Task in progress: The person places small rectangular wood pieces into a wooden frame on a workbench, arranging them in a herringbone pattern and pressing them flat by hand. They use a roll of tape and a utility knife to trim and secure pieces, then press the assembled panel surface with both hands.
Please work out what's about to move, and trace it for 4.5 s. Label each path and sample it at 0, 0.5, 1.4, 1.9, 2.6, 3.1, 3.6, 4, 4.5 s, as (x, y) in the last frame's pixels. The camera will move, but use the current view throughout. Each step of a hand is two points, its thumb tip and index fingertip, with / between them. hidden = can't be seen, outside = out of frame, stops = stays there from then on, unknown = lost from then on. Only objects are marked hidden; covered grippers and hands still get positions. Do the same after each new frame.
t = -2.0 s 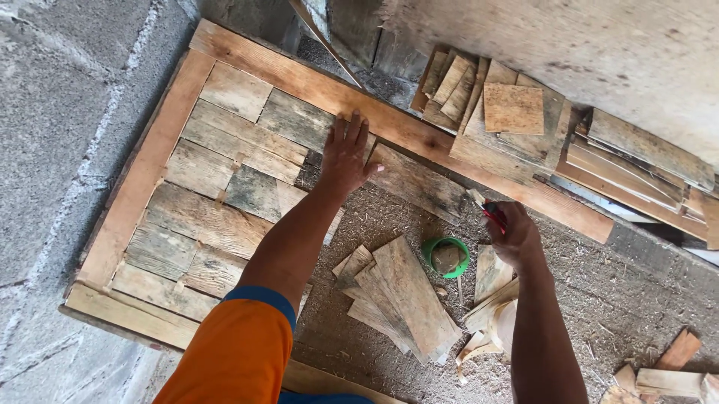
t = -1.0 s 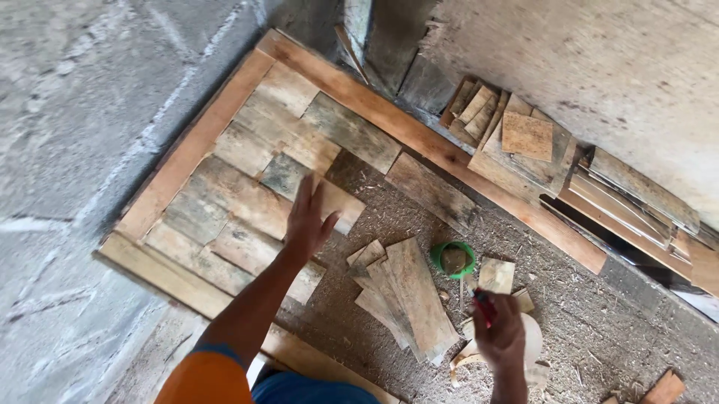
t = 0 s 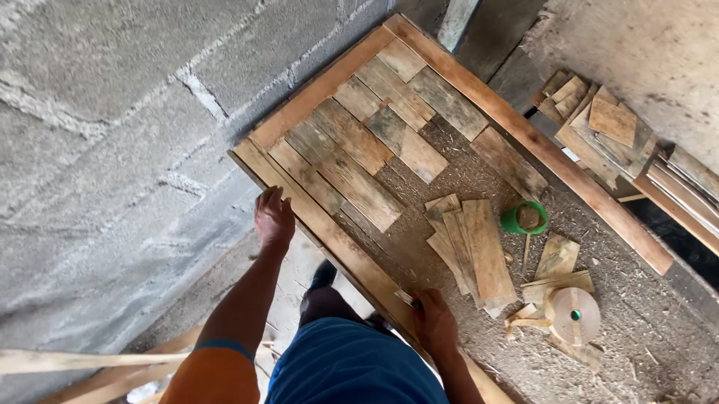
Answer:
red utility knife: (412, 302) (388, 284) (371, 288) stops
left hand: (288, 200)/(282, 190) (270, 123)/(272, 115) (291, 112)/(271, 92) (282, 122)/(268, 96) (281, 124)/(269, 94) (282, 125)/(268, 92) (282, 121)/(272, 89) (285, 120)/(270, 87) (284, 123)/(267, 81)
right hand: (414, 305)/(413, 291) (384, 289)/(394, 277) (369, 291)/(380, 271) stops

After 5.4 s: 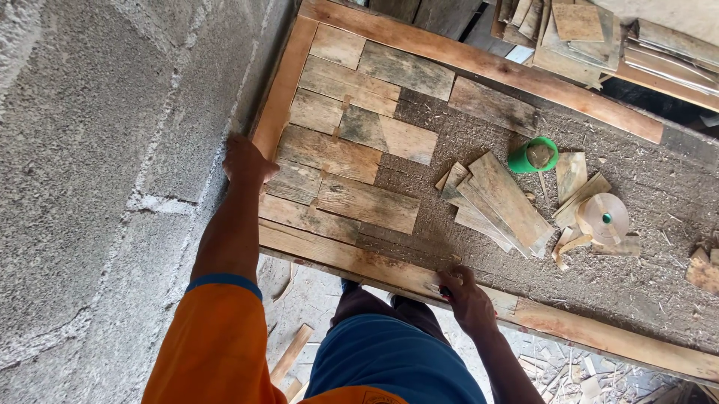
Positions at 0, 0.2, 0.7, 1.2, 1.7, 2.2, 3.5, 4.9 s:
red utility knife: (443, 291) (443, 293) (447, 290) (462, 271) (420, 222) (377, 127) (323, 15) (307, 32)
left hand: (274, 172)/(230, 139) (276, 173)/(228, 136) (278, 170)/(236, 140) (255, 229)/(219, 223) (269, 248)/(257, 255) (264, 250)/(259, 252) (274, 247)/(262, 270) (276, 244)/(259, 279)
right hand: (446, 292)/(441, 273) (446, 293)/(440, 274) (447, 292)/(443, 270) (453, 272)/(460, 262) (415, 224)/(414, 206) (378, 139)/(380, 116) (328, 37)/(324, 24) (320, 38)/(314, 31)

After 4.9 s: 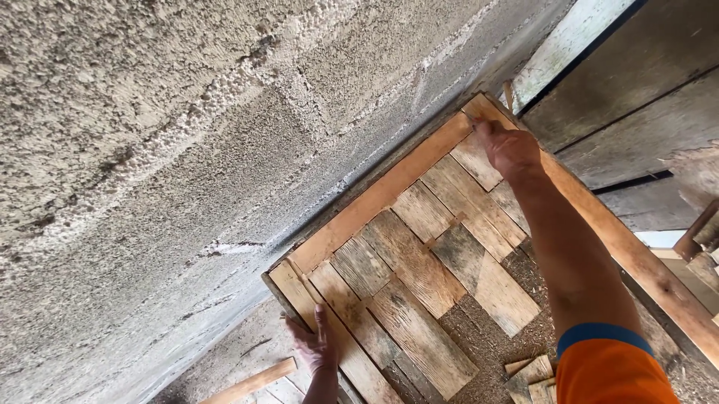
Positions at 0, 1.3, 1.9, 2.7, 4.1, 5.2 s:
red utility knife: (480, 125) (465, 129) (600, 207) (627, 250) (627, 243) (634, 242)
long reddish wood strip: (635, 258) (635, 258) (635, 258) (620, 276) (621, 274) (629, 274)
left hand: (319, 305)/(281, 318) (315, 308)/(281, 317) (314, 303)/(282, 309) (305, 293)/(280, 300) (304, 290)/(275, 295) (308, 289)/(273, 296)
right hand: (489, 138)/(487, 128) (476, 140)/(472, 130) (575, 235)/(589, 205) (598, 276)/(619, 249) (600, 269)/(616, 247) (602, 272)/(623, 246)

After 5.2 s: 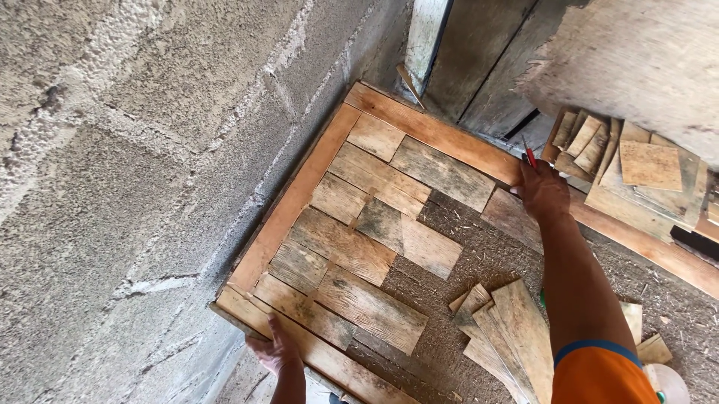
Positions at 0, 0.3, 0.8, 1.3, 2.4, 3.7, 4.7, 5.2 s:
red utility knife: (529, 156) (531, 157) (528, 154) (528, 155) (536, 157) (470, 242) (406, 163) (405, 163)
left hand: (270, 311)/(245, 332) (270, 309)/(239, 336) (268, 307)/(243, 328) (263, 354)/(237, 373) (269, 309)/(237, 337) (258, 324)/(236, 332) (355, 157)/(364, 138) (357, 155)/(363, 140)
right hand: (516, 191)/(523, 163) (514, 189)/(523, 161) (511, 182)/(520, 158) (514, 183)/(520, 162) (516, 193)/(523, 166) (467, 270)/(461, 246) (412, 177)/(411, 157) (410, 175)/(406, 156)

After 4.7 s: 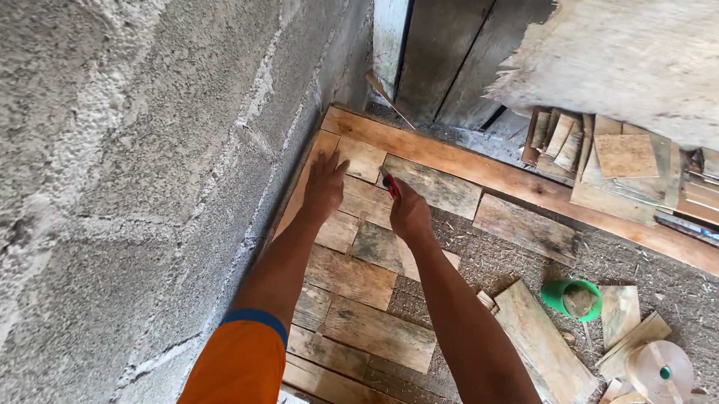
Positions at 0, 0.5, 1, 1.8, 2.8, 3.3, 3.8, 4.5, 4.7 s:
red utility knife: (390, 183) (389, 182) (391, 183) (420, 189) (427, 211) (454, 220) (475, 215) (469, 215) (466, 217)
left hand: (339, 180)/(345, 161) (341, 178)/(345, 163) (335, 178)/(344, 163) (357, 177)/(352, 152) (358, 178)/(352, 152) (357, 175)/(352, 149) (369, 180)/(374, 160) (381, 191)/(391, 178) (380, 191)/(391, 178)
right hand: (398, 195)/(394, 176) (396, 194)/(389, 175) (399, 196)/(394, 177) (425, 207)/(426, 180) (434, 233)/(435, 207) (457, 241)/(462, 217) (482, 232)/(480, 214) (478, 241)/(475, 214) (474, 240)/(473, 215)

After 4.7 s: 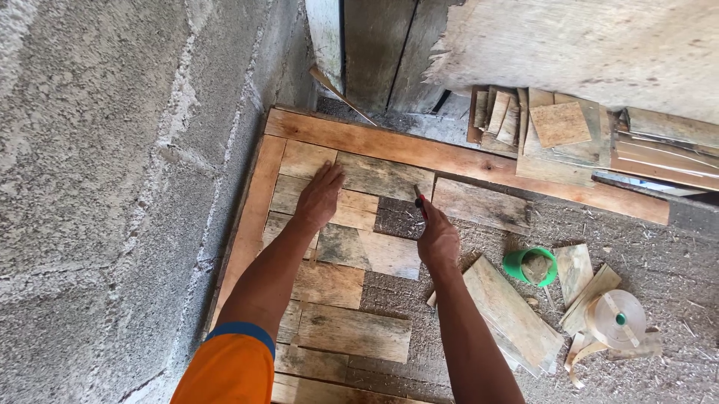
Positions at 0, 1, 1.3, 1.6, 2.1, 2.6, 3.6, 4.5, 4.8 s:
red utility knife: (420, 202) (429, 204) (432, 205) (434, 203) (451, 192) (443, 193) stops
right hand: (430, 224)/(427, 200) (442, 230)/(436, 203) (446, 233)/(439, 203) (447, 223)/(437, 200) (460, 222)/(444, 196) (459, 213)/(440, 196) (456, 210)/(440, 194) stops

